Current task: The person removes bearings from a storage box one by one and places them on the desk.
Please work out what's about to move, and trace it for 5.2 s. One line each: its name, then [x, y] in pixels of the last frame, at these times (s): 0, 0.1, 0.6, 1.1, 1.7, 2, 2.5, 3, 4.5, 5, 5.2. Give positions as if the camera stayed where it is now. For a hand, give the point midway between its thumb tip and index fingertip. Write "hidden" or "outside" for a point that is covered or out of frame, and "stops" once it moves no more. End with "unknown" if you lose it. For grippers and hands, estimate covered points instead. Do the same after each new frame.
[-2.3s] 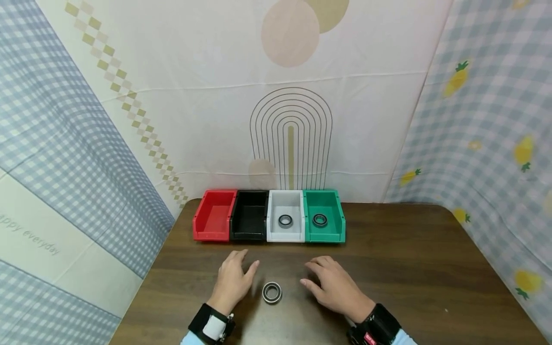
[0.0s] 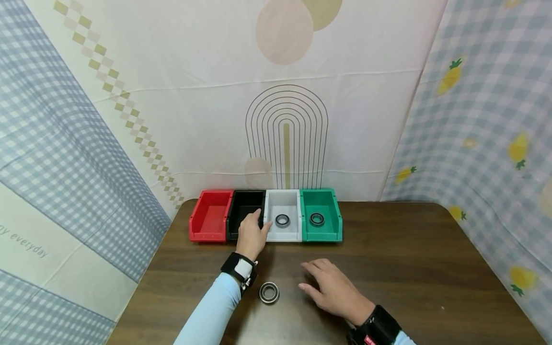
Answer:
right hand: [302, 275] [303, 275] [302, 277] [301, 279] [300, 270] [296, 256] [287, 236] [277, 221] stops

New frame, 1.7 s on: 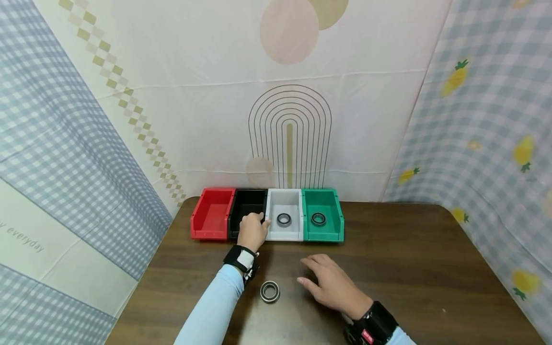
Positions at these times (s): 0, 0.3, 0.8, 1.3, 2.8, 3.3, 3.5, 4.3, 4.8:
right hand: [301, 269] [297, 255] [288, 235] [278, 221] [279, 221] [278, 221] [278, 220] [279, 217] [278, 216]

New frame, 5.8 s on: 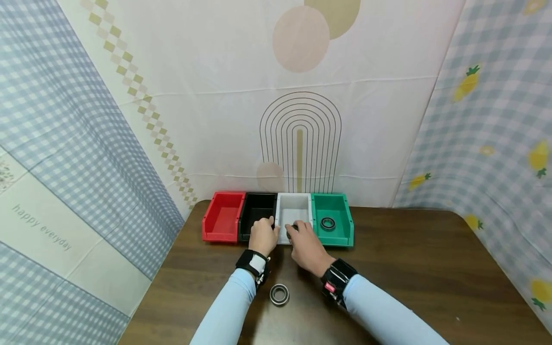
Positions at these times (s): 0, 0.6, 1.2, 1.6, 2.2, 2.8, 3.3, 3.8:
steel ball bearing with black seal: [295, 228] [305, 269] [317, 290] stops
right hand: [290, 234] [301, 271] [312, 293] [310, 296] stops

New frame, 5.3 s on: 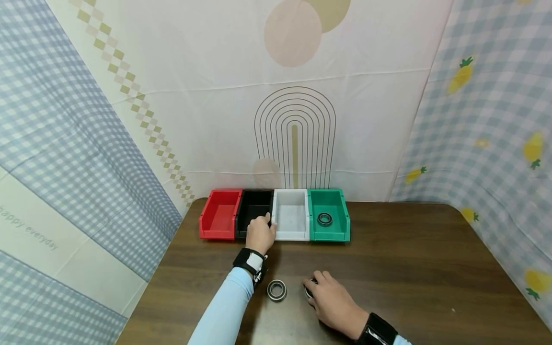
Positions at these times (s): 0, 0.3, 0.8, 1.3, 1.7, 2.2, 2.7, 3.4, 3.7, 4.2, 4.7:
left hand: [275, 217] [275, 217] [275, 217] [275, 217] [275, 218] [276, 219] [281, 229] [279, 264] [279, 261] [289, 255] [303, 243]
right hand: [306, 292] [307, 291] [310, 281] [323, 275] [332, 275] [335, 271] [336, 269] [338, 275] stops

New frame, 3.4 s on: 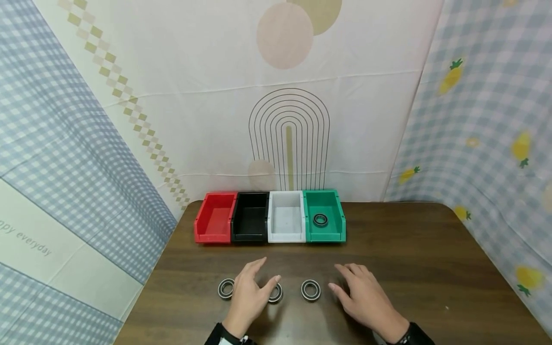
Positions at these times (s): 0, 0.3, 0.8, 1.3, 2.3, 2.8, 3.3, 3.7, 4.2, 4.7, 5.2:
left hand: [275, 266] [275, 263] [285, 257] [299, 244] [308, 217] stops
right hand: [334, 275] [333, 275] [335, 277] [336, 276] [337, 277] [335, 280] [334, 277] [328, 251] [318, 222] stops

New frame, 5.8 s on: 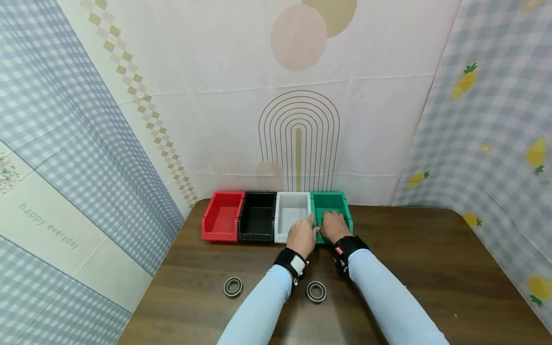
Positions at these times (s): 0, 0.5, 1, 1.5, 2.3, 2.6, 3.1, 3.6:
steel ball bearing with black seal: hidden hidden [330, 216] [342, 263] [349, 289] stops
right hand: [324, 221] [324, 218] [328, 217] [339, 262] [346, 289] stops

